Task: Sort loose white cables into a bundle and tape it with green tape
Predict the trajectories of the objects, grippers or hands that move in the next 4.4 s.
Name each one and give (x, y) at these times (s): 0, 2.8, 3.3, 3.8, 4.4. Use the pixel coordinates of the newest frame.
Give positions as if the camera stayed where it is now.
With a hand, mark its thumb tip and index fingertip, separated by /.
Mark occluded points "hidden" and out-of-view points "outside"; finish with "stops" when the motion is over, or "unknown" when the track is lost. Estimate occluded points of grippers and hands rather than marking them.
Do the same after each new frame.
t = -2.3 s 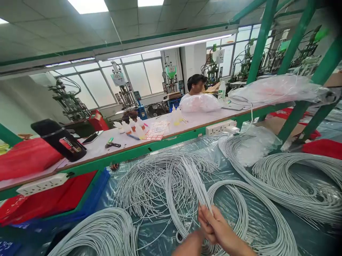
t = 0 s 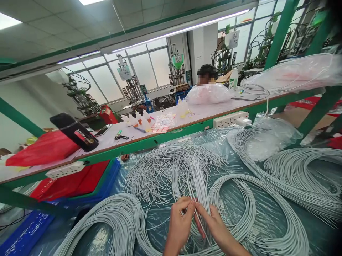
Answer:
bundle of white cables: (201, 201) (196, 218) (203, 213) (208, 213) (213, 210)
left hand: (195, 201)/(201, 222) (175, 175)/(180, 182) (174, 176)/(176, 182) (169, 174)/(174, 178) (166, 177)/(171, 182)

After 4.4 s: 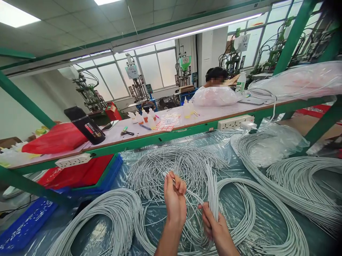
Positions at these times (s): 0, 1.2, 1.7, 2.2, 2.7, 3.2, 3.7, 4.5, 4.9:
bundle of white cables: (213, 208) (216, 213) (221, 207) (209, 207) (205, 197) (210, 198) (214, 199) (215, 211) (206, 197)
left hand: (170, 172)/(174, 177) (174, 218)/(169, 234) (134, 196)/(137, 195) (198, 184)/(200, 192) (199, 184)/(197, 189) unknown
right hand: (204, 202)/(201, 210) (209, 190)/(207, 194) (217, 185)/(213, 189) (202, 205)/(198, 214) (204, 212)/(199, 218) unknown

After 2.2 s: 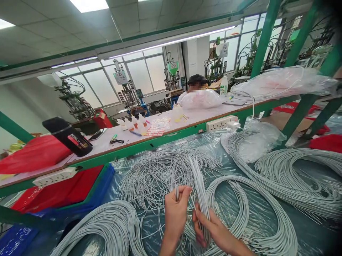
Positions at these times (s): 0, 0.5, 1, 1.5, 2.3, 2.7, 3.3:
bundle of white cables: (203, 210) (199, 200) (203, 200) (208, 201) (209, 214) (200, 200) (199, 202)
right hand: (196, 209)/(194, 219) (198, 216)/(194, 223) unknown

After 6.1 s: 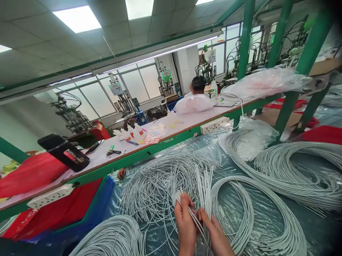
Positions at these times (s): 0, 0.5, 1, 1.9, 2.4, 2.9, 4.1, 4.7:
bundle of white cables: (202, 217) (199, 217) (197, 217) (197, 229) (190, 221) (189, 228) (191, 231) (188, 233)
left hand: (183, 195)/(189, 203) (185, 193)/(185, 199) (176, 191)/(184, 196) (158, 192)/(163, 195) (177, 188)/(179, 192) (169, 188)/(174, 193) (183, 191)/(182, 198) (172, 188)/(172, 194)
right hand: (200, 208)/(197, 217) (201, 225)/(204, 240) (196, 221)/(194, 238) (202, 213)/(202, 229) unknown

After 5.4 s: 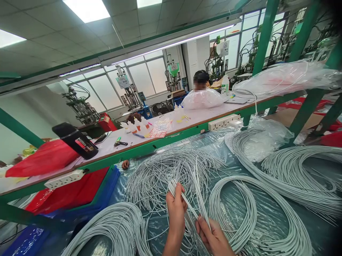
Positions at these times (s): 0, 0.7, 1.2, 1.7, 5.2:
bundle of white cables: (191, 224) (192, 226) (191, 225) (192, 226) (185, 220)
right hand: (199, 215)/(197, 232) (202, 207)/(205, 226) (201, 219)/(205, 240) (201, 199)/(196, 212) unknown

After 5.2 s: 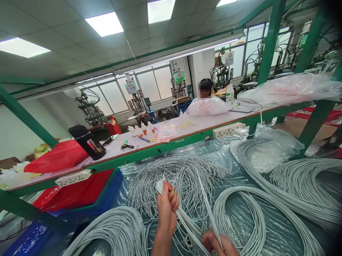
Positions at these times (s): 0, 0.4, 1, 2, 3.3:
bundle of white cables: (188, 226) (196, 230) (195, 234) (195, 236) (190, 206)
left hand: (167, 180)/(171, 190) (201, 201)/(196, 202) (201, 201)/(193, 201) (195, 197)/(191, 199) (193, 196)/(197, 205)

